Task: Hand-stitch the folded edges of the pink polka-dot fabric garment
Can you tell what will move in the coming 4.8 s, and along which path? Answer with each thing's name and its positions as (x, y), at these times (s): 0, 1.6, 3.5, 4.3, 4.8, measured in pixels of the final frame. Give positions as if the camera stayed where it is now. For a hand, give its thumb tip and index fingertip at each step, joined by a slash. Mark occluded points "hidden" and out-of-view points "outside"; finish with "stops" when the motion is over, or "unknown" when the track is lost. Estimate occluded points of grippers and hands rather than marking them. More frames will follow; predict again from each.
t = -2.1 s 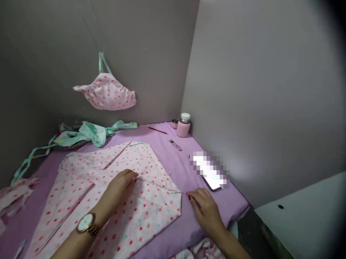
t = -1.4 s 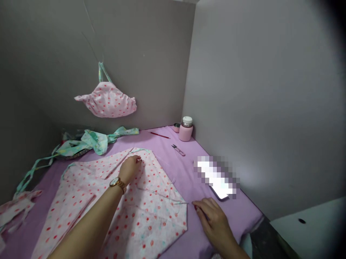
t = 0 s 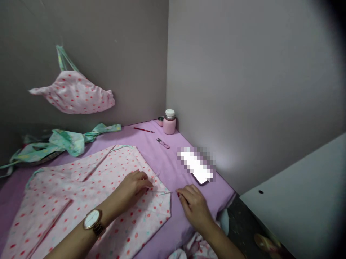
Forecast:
sewing needle with white thread: (174, 191) (171, 238) (210, 193) (211, 194) (215, 175)
left hand: (147, 187)/(153, 190) (137, 241)/(132, 255) (106, 102)/(111, 102) unknown
right hand: (182, 195)/(176, 194) (175, 230)/(179, 232) (212, 191)/(217, 197) (214, 191)/(209, 178) (217, 175)/(212, 163)

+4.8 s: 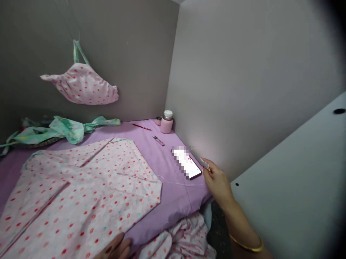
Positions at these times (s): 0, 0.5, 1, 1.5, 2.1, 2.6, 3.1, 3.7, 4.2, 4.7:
pink polka-dot fabric garment: (84, 194) (84, 194) (84, 194) (79, 207) (82, 204) (82, 205) (83, 204) (83, 205) (79, 207) (80, 208)
sewing needle with white thread: (202, 168) (195, 125) hidden hidden (138, 200) (137, 204) (135, 205) (139, 193) (135, 193) (137, 197)
right hand: (204, 168)/(201, 159) (202, 126)/(198, 124) (140, 222)/(136, 218) (142, 215)/(138, 219) (143, 198)/(141, 205) (145, 203)/(136, 206) (145, 202)/(135, 207) (147, 192)/(139, 194) (140, 192)/(138, 196) (143, 197)/(143, 200)

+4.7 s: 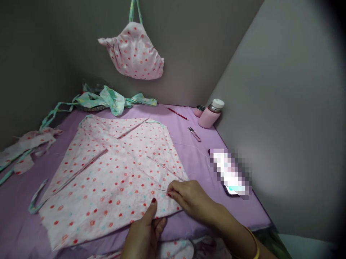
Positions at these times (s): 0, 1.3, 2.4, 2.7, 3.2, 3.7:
sewing needle with white thread: (163, 191) (162, 199) stops
left hand: (160, 202)/(157, 196) (160, 203)/(161, 201) stops
right hand: (170, 193)/(169, 196) (174, 204)/(170, 209) (176, 203)/(171, 211) (177, 204)/(173, 211) (175, 205)/(173, 208) (173, 201)/(169, 208)

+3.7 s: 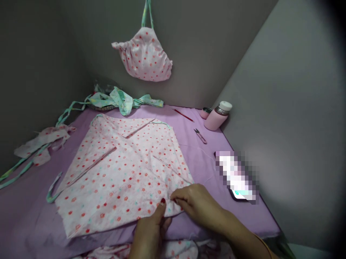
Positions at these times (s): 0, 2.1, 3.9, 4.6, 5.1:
sewing needle with white thread: (169, 199) (166, 201) (166, 201) (163, 202) (162, 203)
right hand: (178, 200)/(174, 207) (177, 207)/(174, 210) (171, 201)/(167, 208) (172, 204)/(171, 212) (171, 209)/(170, 214)

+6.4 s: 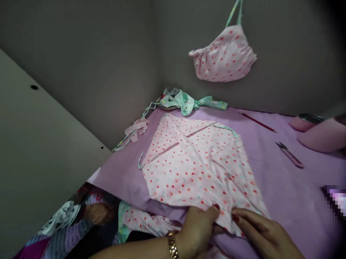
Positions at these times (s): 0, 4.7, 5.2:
pink polka-dot fabric garment: (197, 167) (187, 166) (188, 166)
sewing needle with white thread: (229, 214) (230, 204) (261, 210)
left hand: (222, 206)/(226, 217) (222, 213)/(221, 227) unknown
right hand: (235, 219)/(229, 217) (238, 209)/(237, 208) (265, 216)/(258, 212)

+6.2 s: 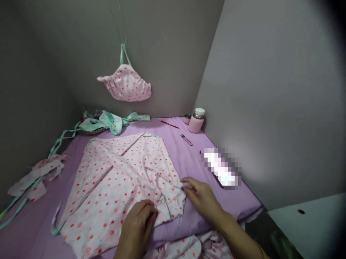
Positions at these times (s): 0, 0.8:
sewing needle with white thread: (181, 184) (179, 193)

